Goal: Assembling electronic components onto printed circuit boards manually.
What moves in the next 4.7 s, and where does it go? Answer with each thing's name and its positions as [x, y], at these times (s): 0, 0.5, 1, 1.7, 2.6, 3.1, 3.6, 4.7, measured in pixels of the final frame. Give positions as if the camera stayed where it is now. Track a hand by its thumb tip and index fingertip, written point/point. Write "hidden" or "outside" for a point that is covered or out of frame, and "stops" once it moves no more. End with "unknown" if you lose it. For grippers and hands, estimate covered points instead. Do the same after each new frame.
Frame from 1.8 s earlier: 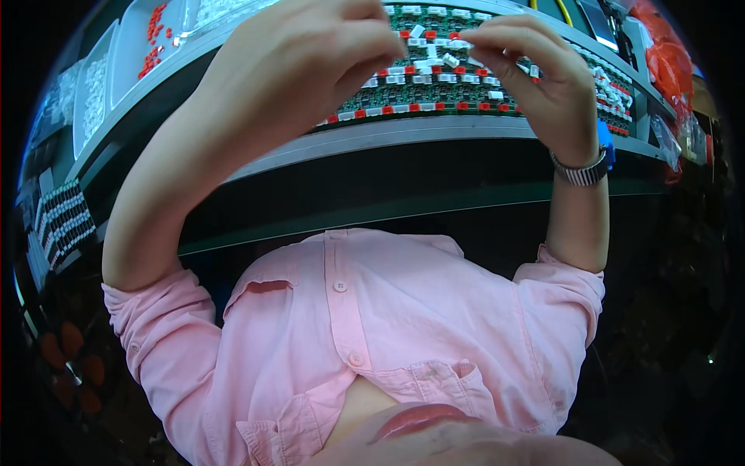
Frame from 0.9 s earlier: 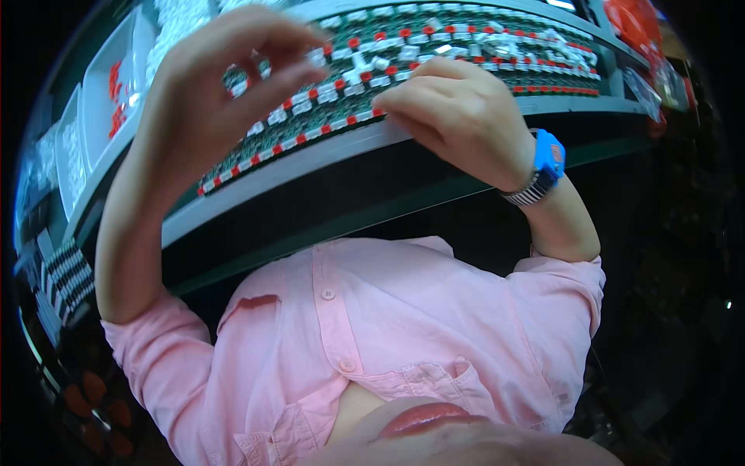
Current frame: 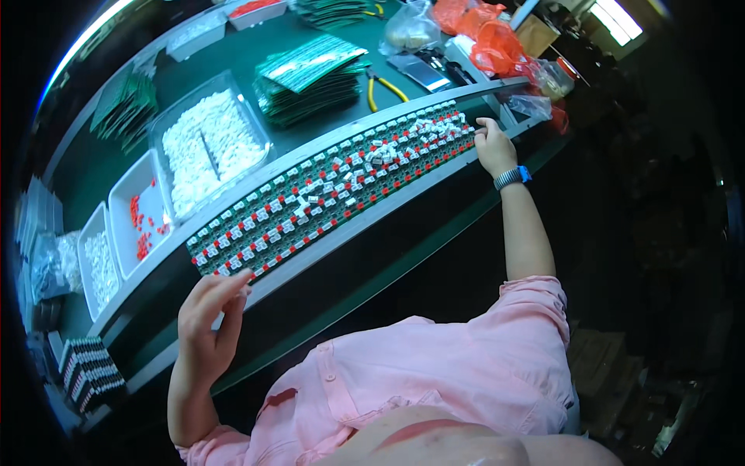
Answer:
small pale metal strip: [480, 130] [463, 126] hidden hidden hidden hidden hidden hidden
small white plastic connector: hidden hidden [288, 203] [288, 157] [278, 178] hidden hidden hidden
left hand: [244, 292]/[252, 274] [252, 217]/[258, 204] [246, 197]/[250, 187] [251, 205]/[254, 194] [251, 206]/[256, 193] [252, 193]/[256, 179] [260, 193]/[262, 183] [298, 166]/[294, 163]
right hand: [483, 130]/[483, 118] [459, 122]/[455, 110] [297, 189]/[288, 184] [299, 168]/[286, 160] [285, 178]/[272, 173] [286, 184]/[278, 185] [289, 184]/[282, 188] [328, 141]/[314, 133]

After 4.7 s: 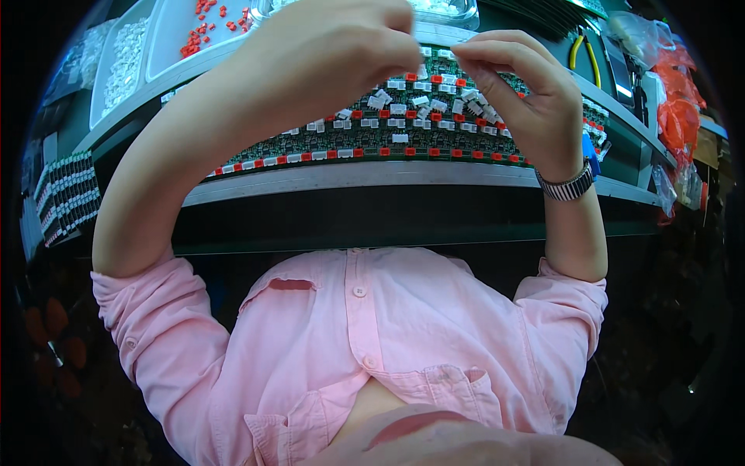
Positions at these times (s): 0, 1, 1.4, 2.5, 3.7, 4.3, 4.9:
small white plastic connector: hidden hidden hidden hidden [308, 119] [442, 116] [447, 125]
left hand: [407, 72]/[405, 66] [373, 63]/[388, 54] [385, 66]/[391, 65] [379, 70]/[382, 71] [271, 90]/[288, 74] [346, 139]/[360, 131] [354, 146]/[369, 135]
right hand: [467, 71]/[456, 50] [436, 74]/[431, 65] [455, 80]/[455, 70] [459, 76]/[449, 58] [329, 106]/[337, 101] [433, 136]/[430, 104] [452, 131]/[433, 104]

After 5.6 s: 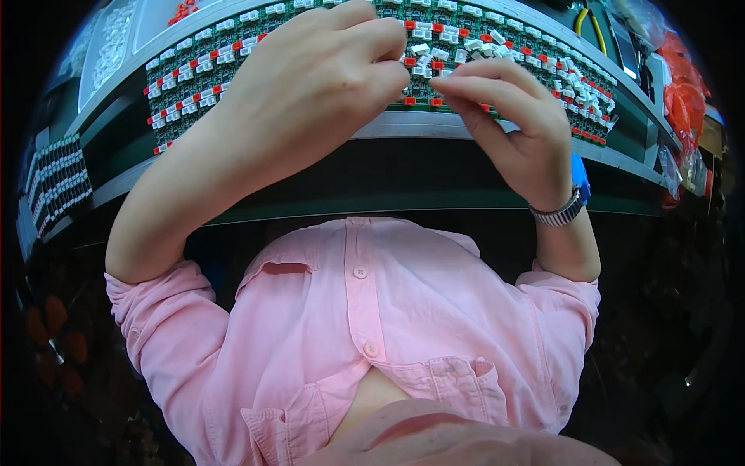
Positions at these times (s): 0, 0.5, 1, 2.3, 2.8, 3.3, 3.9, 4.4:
small white plastic connector: hidden hidden hidden [490, 53] [439, 62] [446, 76] [454, 91] [435, 102]
small white plastic connector: hidden [356, 49] [295, 35] [284, 40] [246, 75] [240, 75] [339, 64] hidden
left hand: [373, 79]/[388, 71] [345, 65]/[354, 54] [274, 70]/[293, 45] [279, 49]/[277, 44] [239, 77]/[238, 69] [228, 77]/[229, 70] [329, 59]/[330, 54] [307, 66]/[319, 55]
right hand: [449, 101]/[433, 80] [430, 106]/[416, 95] [423, 99]/[411, 87] [488, 66]/[475, 41] [446, 78]/[430, 53] unknown

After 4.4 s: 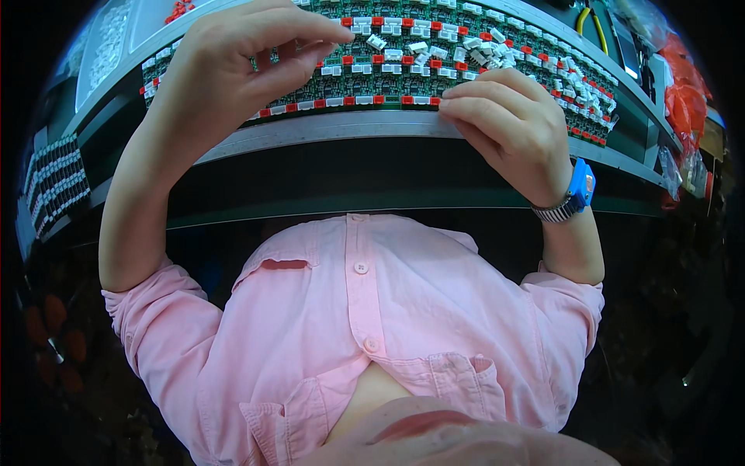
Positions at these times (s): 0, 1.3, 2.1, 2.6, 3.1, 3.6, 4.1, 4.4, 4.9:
left hand: [321, 64]/[333, 54] [336, 62]/[332, 58] [390, 54]/[391, 46] [368, 53]/[388, 38] [359, 57]/[377, 42] [371, 52]/[389, 41] [374, 56]/[385, 48] [370, 60]/[377, 53] [443, 70]/[436, 63]
right hand: [454, 110]/[444, 97] [457, 55]/[465, 69] [492, 117]/[485, 91] [483, 110]/[463, 88] [482, 118]/[475, 103] [460, 69]/[462, 59] [436, 52]/[443, 53] [495, 54]/[492, 50] [538, 134]/[538, 111]

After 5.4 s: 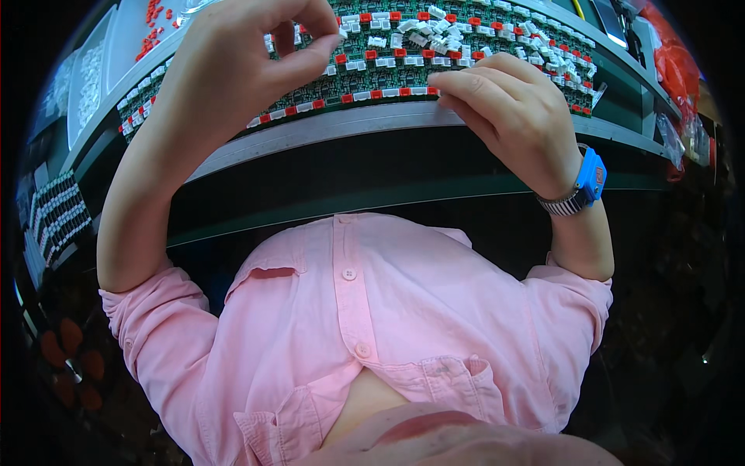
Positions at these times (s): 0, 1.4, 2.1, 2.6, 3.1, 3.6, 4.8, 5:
left hand: [329, 49]/[327, 39] [373, 54]/[374, 53] [321, 48]/[339, 31] [323, 56]/[343, 40] [325, 54]/[348, 46] [337, 55]/[349, 49] [380, 44]/[384, 26] [368, 46]/[389, 28]
right hand: [442, 97]/[423, 81] [477, 93]/[468, 70] [430, 63]/[421, 45] [388, 32]/[396, 31] [377, 38]/[381, 33] [378, 32]/[376, 26] [473, 94]/[460, 76] [478, 93]/[471, 79]

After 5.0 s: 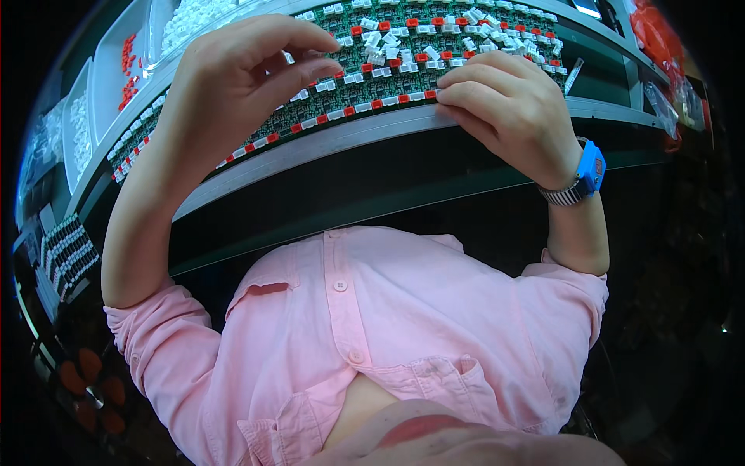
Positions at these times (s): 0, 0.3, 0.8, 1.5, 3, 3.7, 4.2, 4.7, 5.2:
small white plastic connector: hidden hidden hidden hidden [332, 73] [283, 140] [291, 137] [301, 49] hidden
left hand: [319, 68]/[336, 45] [289, 71]/[321, 40] [264, 91]/[292, 63] [279, 129]/[293, 111] [309, 87]/[334, 73] [264, 153]/[293, 134] [270, 152]/[292, 134] [293, 55]/[304, 41] [319, 29]/[331, 13]
right hand: [450, 94]/[437, 80] [451, 55]/[433, 34] [440, 46]/[416, 33] [379, 53]/[361, 38] [472, 89]/[454, 74] [507, 90]/[490, 74] [504, 99]/[488, 82] [481, 55]/[473, 47] [365, 19]/[351, 14]

